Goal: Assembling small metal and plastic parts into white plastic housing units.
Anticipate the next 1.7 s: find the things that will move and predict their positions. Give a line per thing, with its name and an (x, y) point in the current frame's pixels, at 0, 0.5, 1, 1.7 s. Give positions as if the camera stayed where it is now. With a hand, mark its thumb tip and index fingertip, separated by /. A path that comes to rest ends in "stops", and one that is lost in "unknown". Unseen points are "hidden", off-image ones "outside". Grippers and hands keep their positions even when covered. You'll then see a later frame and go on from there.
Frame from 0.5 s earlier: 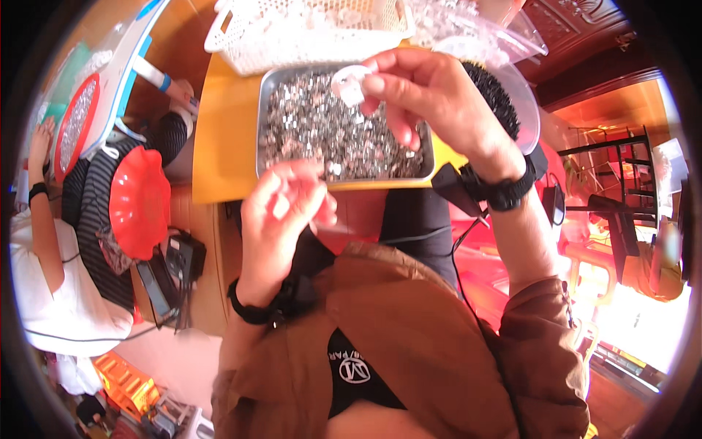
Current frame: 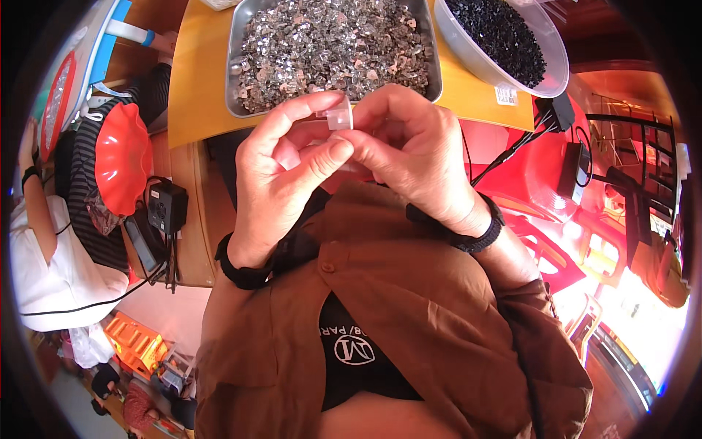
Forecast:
round white plastic housing: (337, 112) (332, 124) (329, 123) (312, 121)
left hand: (342, 142)/(333, 93) (303, 118)/(329, 104) (303, 118)/(329, 104) (287, 121)/(311, 104)
right hand: (345, 136)/(356, 129) (341, 150)/(344, 100) (328, 149)/(341, 108) (383, 74)/(379, 70)

